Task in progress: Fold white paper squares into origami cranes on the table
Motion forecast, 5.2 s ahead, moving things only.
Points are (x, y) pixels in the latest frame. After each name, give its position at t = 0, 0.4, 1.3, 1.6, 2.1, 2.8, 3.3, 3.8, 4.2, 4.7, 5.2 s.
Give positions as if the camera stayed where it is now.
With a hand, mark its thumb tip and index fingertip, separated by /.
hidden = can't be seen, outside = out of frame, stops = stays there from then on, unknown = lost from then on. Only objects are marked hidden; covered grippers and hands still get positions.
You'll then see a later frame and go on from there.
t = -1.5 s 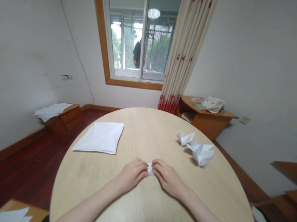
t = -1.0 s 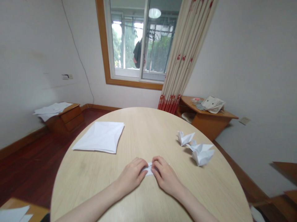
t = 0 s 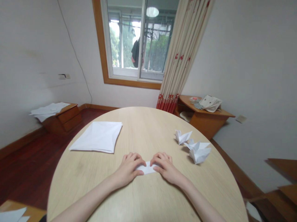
white origami paper crane: (148, 168) (148, 168) (146, 168) (146, 168) (146, 170) (145, 170) (145, 167) (145, 168) (146, 162) (145, 165) (145, 166)
left hand: (143, 171)/(146, 167) (144, 173)/(148, 168) (142, 172)/(148, 173) (141, 171)/(147, 172) (143, 166)/(145, 169) (142, 164)/(143, 167) (141, 165)/(140, 162) (140, 165)/(140, 164) (140, 161)/(140, 166) (141, 167)/(141, 168) (143, 170)/(142, 170)
right hand: (155, 167)/(150, 167) (153, 167)/(150, 167) (151, 172)/(146, 171) (151, 171)/(146, 171) (151, 166)/(147, 169) (150, 165)/(150, 168) (150, 166)/(149, 165) (150, 166)/(149, 166) (152, 164)/(151, 166) (152, 168)/(149, 171) (149, 170)/(148, 173)

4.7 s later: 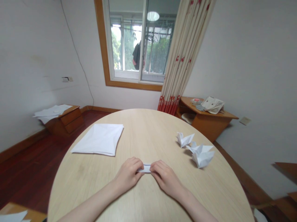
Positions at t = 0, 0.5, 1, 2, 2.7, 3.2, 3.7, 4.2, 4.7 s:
white origami paper crane: (146, 168) (146, 170) (145, 170) (146, 170) (145, 170) (145, 167) (146, 168) (145, 169) (147, 176)
left hand: (143, 170)/(143, 172) (145, 174)/(144, 174) (144, 174)/(145, 168) (144, 175)/(144, 166) (145, 174)/(144, 165) (143, 171)/(147, 164) (146, 179)/(146, 165) (142, 172)/(144, 161) (141, 168)/(148, 163)
right hand: (153, 172)/(150, 175) (150, 174)/(149, 177) (151, 171)/(149, 175) (155, 169)/(148, 169) (153, 168)/(147, 168) (151, 170)/(145, 165) (152, 171)/(145, 165) (153, 176)/(144, 171) (154, 177)/(147, 179)

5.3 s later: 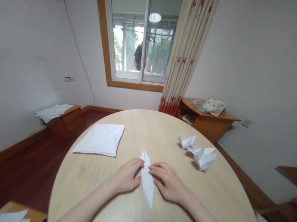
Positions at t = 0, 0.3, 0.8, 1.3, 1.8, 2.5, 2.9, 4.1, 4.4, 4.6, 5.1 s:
white origami paper crane: (147, 178) (147, 178) (147, 176) (147, 177) (147, 177) (147, 177) (148, 177) (149, 158) (148, 160) (147, 161) (145, 168)
left hand: (139, 177)/(146, 170) (141, 178)/(146, 171) (144, 169)/(146, 169) (141, 168)/(144, 156) (142, 168)/(144, 168) (144, 172)/(145, 169) (145, 170)/(145, 167) (141, 164)/(148, 153) (141, 164)/(148, 158) (141, 162)/(144, 160) (140, 165)/(141, 163)
right hand: (155, 179)/(148, 175) (154, 177)/(148, 176) (153, 169)/(150, 167) (154, 167)/(149, 162) (151, 170)/(147, 170) (152, 169)/(149, 161) (154, 164)/(153, 171) (156, 165)/(152, 164) (155, 167)/(151, 166) (154, 170)/(149, 169) (151, 177)/(144, 174)

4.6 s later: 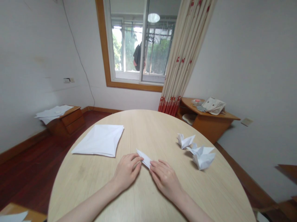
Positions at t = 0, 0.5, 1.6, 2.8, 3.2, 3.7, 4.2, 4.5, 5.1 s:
white origami paper crane: (146, 161) (144, 168) (146, 170) (145, 166) (144, 167) (144, 167) (145, 166) (146, 165) (147, 160)
left hand: (140, 162)/(144, 160) (139, 165)/(140, 163) (140, 179)/(143, 170) (141, 169)/(144, 158) (141, 170)/(144, 161) (141, 177)/(145, 161) (144, 175)/(145, 163) (144, 172)/(144, 163) (142, 166)/(142, 148)
right hand: (153, 170)/(148, 169) (150, 177)/(143, 174) (153, 174)/(147, 173) (151, 170)/(143, 164) (150, 170)/(142, 164) (150, 173)/(144, 165) (152, 169)/(149, 162) (152, 167)/(151, 173) (153, 167)/(152, 170)

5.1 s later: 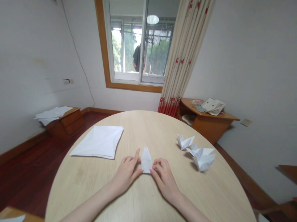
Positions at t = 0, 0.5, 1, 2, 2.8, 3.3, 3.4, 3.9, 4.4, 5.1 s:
white origami paper crane: (146, 162) (147, 164) (147, 167) (147, 168) (148, 169) (148, 168) (147, 168) (148, 174) stops
left hand: (141, 168)/(141, 149) (145, 170)/(143, 173) (147, 174)/(145, 177) (147, 172)/(150, 174) (146, 172)/(143, 164) (148, 176)/(149, 174) (148, 175)/(149, 175) (148, 177)/(149, 180) (149, 179)/(150, 179) (150, 180)/(151, 181)
right hand: (152, 169)/(151, 172) (154, 169)/(149, 169) (154, 171)/(152, 176) (150, 175)/(147, 175) (151, 173)/(149, 174) (149, 173)/(147, 170) (149, 174)/(147, 170) (156, 166)/(149, 175) (155, 169)/(151, 177) (156, 168)/(152, 180)

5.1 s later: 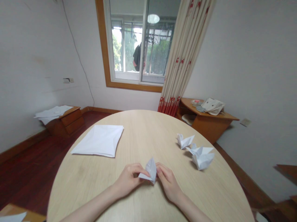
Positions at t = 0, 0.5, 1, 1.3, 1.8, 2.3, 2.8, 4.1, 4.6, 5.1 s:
white origami paper crane: (149, 171) (149, 172) (148, 172) (150, 175) (149, 168) (149, 166) (148, 165) (150, 165) (149, 165) (150, 170)
left hand: (150, 178)/(151, 178) (143, 175)/(149, 174) (143, 177)/(145, 161) (145, 178)/(140, 162) (146, 171)/(141, 164) (146, 168)/(140, 164) (141, 159)/(139, 159) (141, 160)/(139, 158) (141, 163)/(139, 162) (140, 159)/(139, 163)
right hand: (156, 166)/(152, 178) (154, 170)/(150, 174) (153, 171)/(154, 162) (157, 166)/(154, 164) (158, 162)/(160, 158) (159, 161)/(161, 155) (159, 160)/(160, 160) (164, 155)/(164, 155) (157, 166)/(158, 165) (160, 165)/(158, 167)

